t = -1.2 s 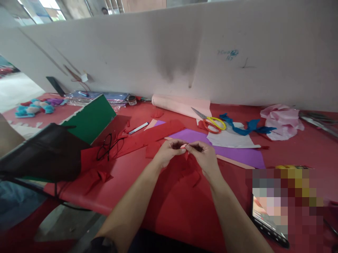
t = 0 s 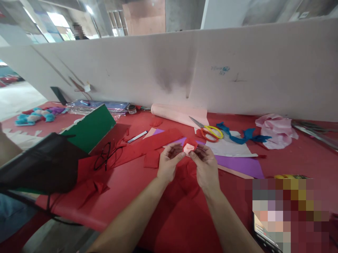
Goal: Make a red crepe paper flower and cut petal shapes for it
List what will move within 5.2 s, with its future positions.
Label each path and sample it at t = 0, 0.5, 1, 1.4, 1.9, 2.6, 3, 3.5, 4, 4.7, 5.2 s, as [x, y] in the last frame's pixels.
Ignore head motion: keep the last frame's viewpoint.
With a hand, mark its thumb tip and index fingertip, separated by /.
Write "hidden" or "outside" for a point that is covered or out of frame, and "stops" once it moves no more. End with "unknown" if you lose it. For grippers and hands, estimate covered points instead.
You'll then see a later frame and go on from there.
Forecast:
red and pink crepe paper flower: [189, 148] [186, 147] [187, 147] [188, 148] [186, 146] [180, 146] [184, 146] [186, 147] [185, 147] [189, 149] [189, 147]
left hand: [185, 154]/[180, 145] [185, 153]/[183, 143] [186, 153]/[185, 146] [186, 154]/[184, 146] [185, 152]/[183, 146] [182, 148]/[182, 146] [183, 149]/[184, 146] [183, 152]/[182, 145] [183, 151]/[181, 146] [185, 160]/[187, 148] [187, 163]/[187, 146]
right hand: [189, 151]/[196, 145] [185, 153]/[190, 147] [188, 153]/[191, 150] [190, 152]/[190, 150] [189, 153]/[189, 152] [186, 155]/[183, 150] [186, 151]/[189, 146] [187, 151]/[186, 148] [186, 152]/[184, 148] [189, 154]/[188, 154] [190, 154]/[188, 154]

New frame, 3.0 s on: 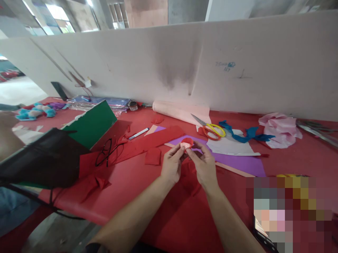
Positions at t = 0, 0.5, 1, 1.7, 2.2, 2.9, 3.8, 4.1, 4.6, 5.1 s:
red and pink crepe paper flower: [186, 144] [188, 145] [187, 145] [191, 147] [191, 145] [194, 145] [188, 147] [185, 145] [185, 147] [180, 146]
left hand: [186, 147]/[186, 144] [185, 149]/[184, 143] [185, 149]/[183, 144] [187, 158]/[190, 145] [189, 161]/[189, 144] [187, 152]/[189, 144] [191, 153]/[192, 146] [189, 152]/[189, 144] [190, 153]/[189, 149] [184, 146]/[183, 146]
right hand: [189, 149]/[191, 143] [189, 149]/[188, 146] [188, 150]/[186, 146] [191, 152]/[190, 152] [192, 152]/[190, 152] [195, 147]/[191, 149] [191, 150]/[192, 147] [191, 151]/[188, 144] [193, 152]/[194, 151] [187, 154]/[193, 149]

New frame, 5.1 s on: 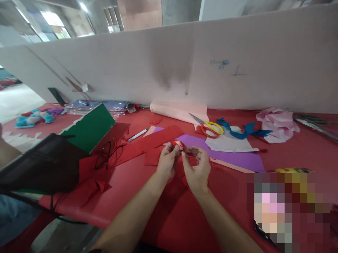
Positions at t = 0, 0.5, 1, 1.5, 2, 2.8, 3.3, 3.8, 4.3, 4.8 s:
red and pink crepe paper flower: [178, 145] [179, 143] [179, 146] [180, 147] [179, 146] [177, 146] [179, 146] [181, 146] [185, 150] [186, 148]
yellow hot glue gun: [292, 174] [292, 174] [292, 174] [292, 174] [292, 174] [292, 174] [312, 172] [331, 170] [215, 152] [204, 150]
left hand: [182, 145]/[181, 145] [184, 149]/[181, 144] [184, 148]/[182, 146] [185, 149]/[183, 148] [183, 149]/[182, 147] [179, 144]/[176, 145] [180, 145]/[179, 144] [182, 146]/[181, 146] [188, 151]/[186, 151] [189, 150]/[188, 149]
right hand: [185, 153]/[191, 148] [187, 152]/[184, 147] [186, 153]/[184, 151] [184, 155]/[186, 149] [184, 155]/[184, 149] [198, 156]/[195, 145] unknown

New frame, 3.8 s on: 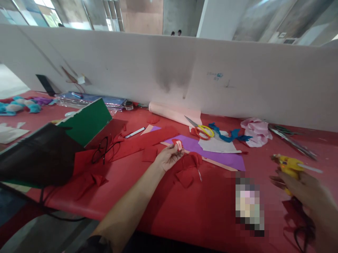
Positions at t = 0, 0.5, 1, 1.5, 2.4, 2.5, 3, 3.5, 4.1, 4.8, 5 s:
red and pink crepe paper flower: [178, 145] [183, 148] [183, 146] [182, 146] [168, 139] [168, 139] [169, 140] [168, 139] [177, 143] [181, 144] [182, 145]
yellow hot glue gun: [290, 167] [209, 149] [200, 147] [201, 147] [189, 148] [189, 147] [189, 147] [190, 148] [205, 150] [208, 151] [208, 151]
left hand: [179, 144]/[179, 144] [185, 148]/[183, 149] [186, 148]/[184, 147] [185, 148]/[184, 147] [168, 140]/[165, 140] [168, 141]/[165, 140] [170, 141]/[167, 140] [168, 139]/[165, 139] [178, 142]/[176, 142] [182, 146]/[180, 144] [183, 150]/[179, 144]
right hand: [278, 168]/[279, 172] [192, 151]/[197, 148] [185, 149]/[189, 148] [185, 149]/[190, 147] [183, 152]/[183, 159] [182, 151]/[183, 160] [183, 151]/[184, 160] [184, 151]/[185, 160] [204, 149]/[202, 146] [185, 149]/[187, 147] [186, 148]/[188, 147]

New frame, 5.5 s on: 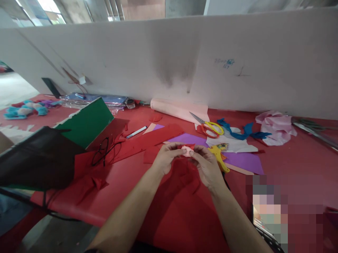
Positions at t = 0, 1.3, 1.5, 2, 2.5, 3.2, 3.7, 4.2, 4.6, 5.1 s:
left hand: [188, 151]/[186, 146] [187, 154]/[185, 152] [187, 152]/[180, 149] [189, 153]/[183, 141] [189, 150]/[183, 139] [192, 153]/[192, 148] [190, 151]/[193, 148] [187, 151]/[190, 150] stops
right hand: [190, 152]/[194, 149] [188, 153]/[192, 152] [188, 153]/[196, 150] [189, 152]/[194, 147] [191, 151]/[193, 145] [197, 147]/[198, 146] [195, 149]/[195, 144] [191, 151]/[193, 147] stops

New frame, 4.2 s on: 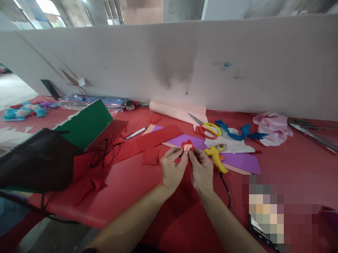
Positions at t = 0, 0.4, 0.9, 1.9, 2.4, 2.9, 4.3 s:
red and pink crepe paper flower: [187, 146] [188, 146] [185, 149] [180, 146] [168, 136] [169, 136] [172, 141]
red crepe paper petal piece: hidden hidden hidden hidden [193, 166] [189, 159] [186, 155]
left hand: [185, 152]/[188, 151] [187, 152]/[189, 152] [189, 157]/[188, 153] [186, 149]/[185, 147] [171, 141]/[170, 133] [173, 142]/[167, 134] [175, 143]/[170, 139]
right hand: [189, 152]/[191, 148] [190, 151]/[192, 148] [189, 153]/[191, 150] [187, 152]/[193, 151] [193, 159]/[191, 158] [184, 156]/[184, 157] [190, 151]/[189, 152]

